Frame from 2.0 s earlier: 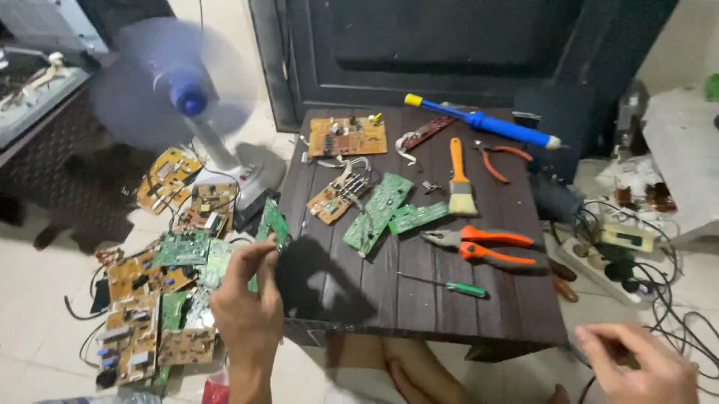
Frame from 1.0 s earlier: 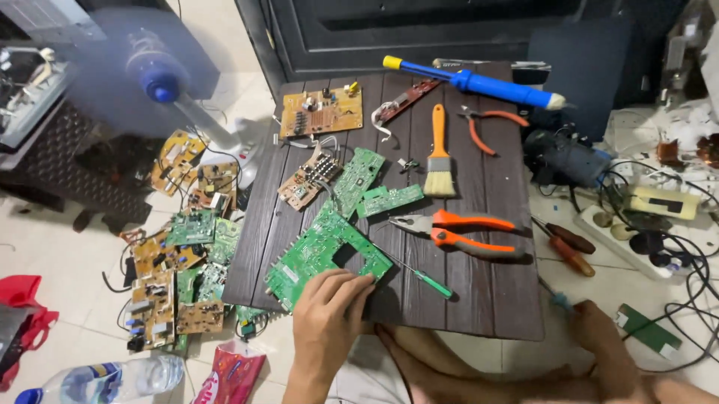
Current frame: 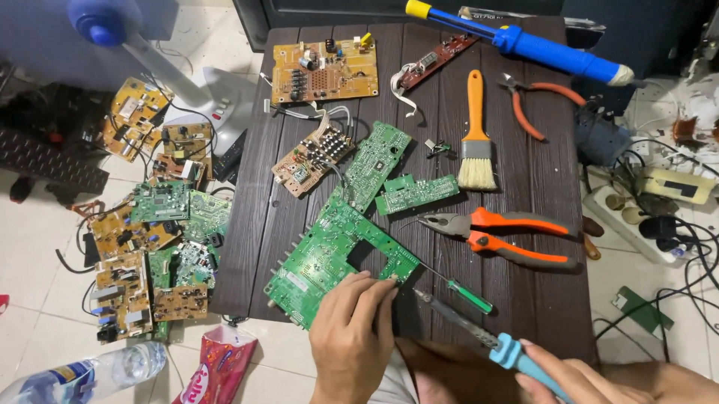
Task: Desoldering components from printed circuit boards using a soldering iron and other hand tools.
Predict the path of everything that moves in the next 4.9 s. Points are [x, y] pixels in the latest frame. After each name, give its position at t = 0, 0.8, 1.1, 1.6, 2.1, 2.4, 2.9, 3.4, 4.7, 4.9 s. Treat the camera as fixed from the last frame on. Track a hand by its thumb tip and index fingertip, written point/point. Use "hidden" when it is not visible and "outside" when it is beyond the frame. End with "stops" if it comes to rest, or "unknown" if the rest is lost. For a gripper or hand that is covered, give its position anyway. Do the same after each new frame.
large green circuit board with cutouts: [337, 264] [337, 264] [337, 264] [337, 263] [337, 260] [337, 261] [337, 260] [314, 260] [316, 266] [316, 266]
light blue soldering iron: [506, 351] [490, 341] [490, 341] [491, 339] [494, 336] [494, 336] [498, 335] [528, 315] [529, 157] [502, 142]
left hand: [390, 288]/[391, 282] [388, 286]/[389, 282] [386, 286]/[388, 280] [384, 286]/[384, 284] [382, 285]/[382, 283] [383, 285]/[381, 283] [381, 286]/[380, 283] [352, 290]/[346, 284] [355, 151]/[358, 155] [362, 156]/[366, 154]
right hand: [532, 374]/[531, 334] [516, 348]/[513, 328] [516, 349]/[514, 329] [516, 349]/[513, 327] [518, 351]/[514, 328] [517, 353]/[514, 329] [523, 353]/[519, 326] [546, 339]/[553, 310] [550, 168]/[549, 155] [520, 146]/[519, 143]

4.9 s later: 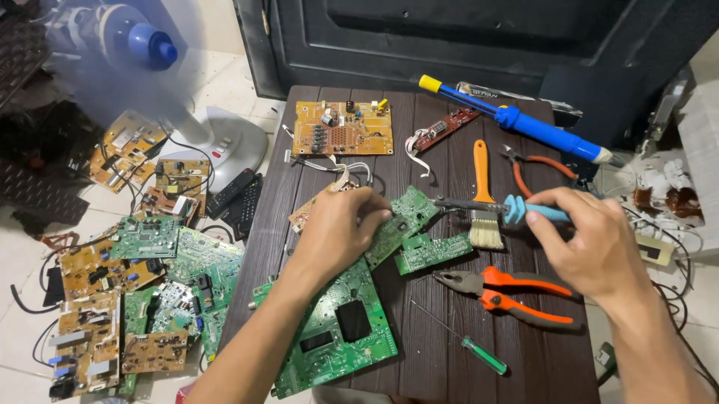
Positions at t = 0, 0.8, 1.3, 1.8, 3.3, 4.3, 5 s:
left hand: [388, 215]/[389, 213] [411, 193]/[410, 193] stops
right hand: [531, 216]/[528, 211] [520, 217]/[518, 211] [516, 220]/[516, 211] [516, 217]/[516, 213] [519, 216]/[518, 212] stops

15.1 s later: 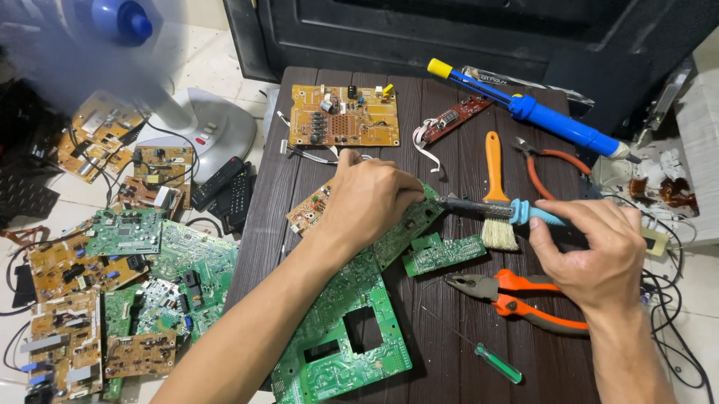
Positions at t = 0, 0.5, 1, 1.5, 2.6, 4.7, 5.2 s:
light blue soldering iron: [519, 212] [522, 213] [522, 212] [523, 213] [521, 212] hidden outside
left hand: [424, 194]/[418, 194] [424, 194]/[419, 193] [422, 195]/[417, 193] [421, 194]/[418, 193] [422, 195]/[419, 194] [284, 312]/[277, 295] unknown

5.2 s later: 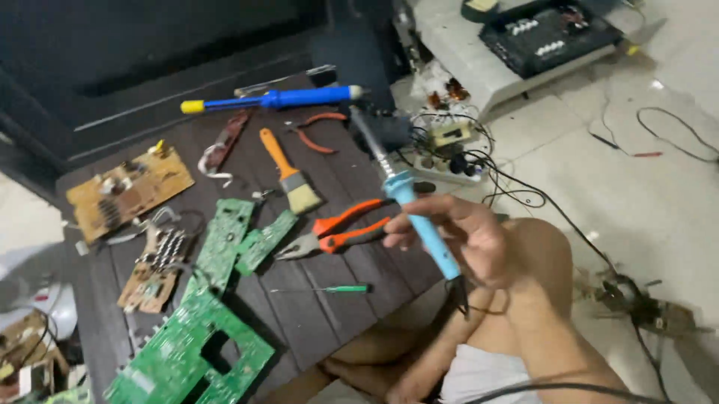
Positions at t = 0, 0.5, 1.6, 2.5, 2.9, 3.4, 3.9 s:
light blue soldering iron: [400, 189] [390, 238] [399, 242] [294, 196] [288, 213] [281, 213] [280, 215]
right hand: [430, 243]/[405, 215] [396, 291]/[390, 273] [398, 274]/[398, 260] [312, 183]/[309, 187] [300, 201]/[301, 206] [292, 201]/[294, 210] [289, 202]/[293, 211]

